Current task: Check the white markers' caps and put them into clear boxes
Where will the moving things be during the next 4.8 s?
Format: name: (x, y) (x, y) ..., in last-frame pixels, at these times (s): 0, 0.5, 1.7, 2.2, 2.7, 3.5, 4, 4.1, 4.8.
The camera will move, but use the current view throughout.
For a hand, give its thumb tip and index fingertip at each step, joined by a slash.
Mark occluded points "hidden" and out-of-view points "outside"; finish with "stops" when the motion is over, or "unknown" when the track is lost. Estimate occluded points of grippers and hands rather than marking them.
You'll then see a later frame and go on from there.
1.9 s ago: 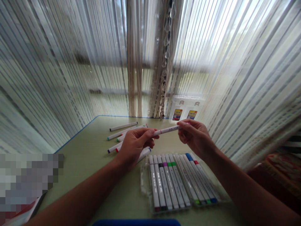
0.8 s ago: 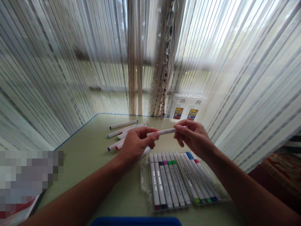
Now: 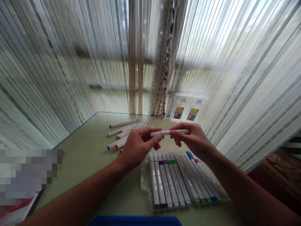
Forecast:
white marker with pink end: (169, 132) (171, 131) (164, 139) (167, 139) (165, 138) (165, 136) (164, 133) stops
left hand: (165, 137)/(164, 131) (159, 131)/(163, 131) (165, 142)/(170, 138) (166, 140)/(166, 138) (165, 138)/(163, 139) (163, 136)/(163, 137) (157, 131)/(158, 134) (156, 131)/(157, 133) (149, 128)/(151, 130)
right hand: (170, 134)/(170, 133) (172, 131)/(171, 130) (163, 142)/(167, 145) (164, 141)/(165, 141) (165, 139)/(164, 141) (166, 136)/(164, 137) (172, 132)/(167, 132) (174, 131)/(168, 130) (177, 132)/(170, 128)

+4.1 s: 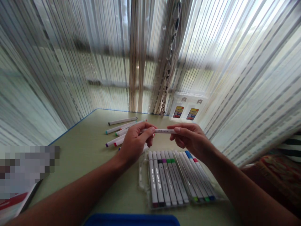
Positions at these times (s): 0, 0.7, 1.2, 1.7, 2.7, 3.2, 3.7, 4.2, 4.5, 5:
white marker with pink end: (164, 131) (164, 129) (165, 128) (164, 124) (165, 126) (163, 129) (164, 134) (165, 135) (164, 133) (164, 129)
left hand: (156, 129)/(157, 131) (149, 125)/(151, 128) (154, 125)/(155, 129) (154, 125)/(157, 125) (156, 127)/(156, 127) (160, 131)/(160, 129) (165, 137)/(164, 135) (167, 139)/(166, 136) (164, 135)/(164, 133) (160, 129)/(160, 132)
right hand: (174, 129)/(168, 129) (177, 131)/(170, 126) (173, 129)/(169, 126) (179, 119)/(175, 122) (178, 122)/(173, 123) (174, 126)/(170, 126) (167, 136)/(164, 133) (165, 140)/(164, 135) (169, 133)/(165, 131) (178, 123)/(171, 125)

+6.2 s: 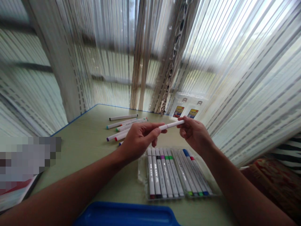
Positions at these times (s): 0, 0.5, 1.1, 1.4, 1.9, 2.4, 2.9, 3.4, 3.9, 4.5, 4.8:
white marker with pink end: (170, 125) (169, 126) (166, 129) (165, 136) (164, 134) (163, 127) (165, 125) (167, 123) (167, 124) (164, 129) (163, 134)
left hand: (163, 131)/(167, 126) (161, 129)/(163, 130) (163, 131)/(161, 132) (165, 137)/(163, 138) (166, 136)/(167, 134) (159, 127)/(159, 127) (155, 123)/(158, 126) (153, 121)/(160, 122) (157, 123)/(160, 124) (161, 129)/(161, 129) (166, 136)/(164, 135)
right hand: (183, 117)/(179, 120) (183, 117)/(178, 121) (171, 130)/(168, 128) (163, 139)/(165, 136) (164, 137)/(165, 136) (172, 126)/(169, 125) (180, 121)/(171, 120) (182, 117)/(175, 120) (182, 117)/(174, 121) (172, 126)/(170, 129) (165, 136)/(166, 136)

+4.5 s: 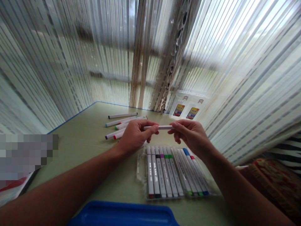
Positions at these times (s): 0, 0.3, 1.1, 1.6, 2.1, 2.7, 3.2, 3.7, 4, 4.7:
white marker with pink end: (163, 127) (163, 132) (164, 128) (166, 123) (167, 122) (164, 124) (163, 130) (163, 134) (162, 129) (165, 124)
left hand: (160, 127)/(161, 127) (165, 135)/(164, 133) (161, 126)/(161, 131) (155, 121)/(158, 123) (157, 124)/(161, 122) (159, 125)/(160, 125) (164, 132)/(162, 131) (166, 135)/(162, 134) (163, 130)/(160, 130) (158, 120)/(157, 126)
right hand: (172, 125)/(170, 128) (164, 135)/(166, 134) (174, 122)/(167, 126) (180, 116)/(173, 120) (180, 116)/(176, 119) (177, 118)/(172, 122) (168, 130)/(164, 129) (162, 136)/(161, 134) (168, 130)/(165, 129) (180, 118)/(172, 121)

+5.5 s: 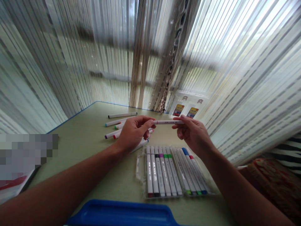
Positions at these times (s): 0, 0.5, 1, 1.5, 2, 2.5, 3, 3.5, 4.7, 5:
white marker with pink end: (166, 122) (162, 130) (163, 128) (157, 123) (156, 127) (158, 132) (169, 137) (169, 137) (171, 130) (167, 139)
left hand: (156, 122)/(157, 123) (162, 131)/(161, 131) (159, 125)/(160, 127) (149, 115)/(148, 119) (148, 114)/(151, 115) (161, 121)/(157, 119) (171, 144)/(173, 137) (171, 143)/(173, 136) (163, 138)/(163, 137) (165, 140)/(163, 141)
right hand: (180, 115)/(174, 120) (166, 129)/(165, 132) (170, 123)/(165, 130) (170, 127)/(161, 128) (165, 138)/(159, 138) (160, 147)/(158, 145) (162, 141)/(160, 139) (161, 141)/(160, 139) (174, 130)/(173, 126) (166, 146)/(166, 138)

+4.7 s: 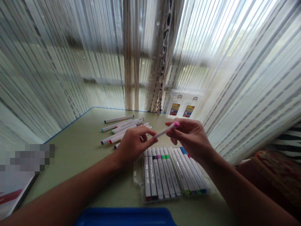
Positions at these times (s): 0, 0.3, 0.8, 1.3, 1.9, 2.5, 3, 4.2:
white marker with pink end: (166, 131) (162, 140) (161, 144) (164, 126) (167, 147) (183, 132) (201, 160) (204, 168)
left hand: (159, 139)/(159, 138) (160, 142)/(159, 142) (160, 142)/(160, 144) (157, 134)/(157, 134) (157, 131)/(157, 128) (164, 129)/(162, 123) (207, 196)/(211, 176) (212, 192)/(215, 184)
right hand: (167, 131)/(167, 127) (159, 148)/(159, 140) (158, 151)/(158, 143) (172, 118)/(174, 122) (158, 141)/(156, 138) (178, 122)/(176, 115) (192, 144)/(186, 136) (194, 155)/(188, 148)

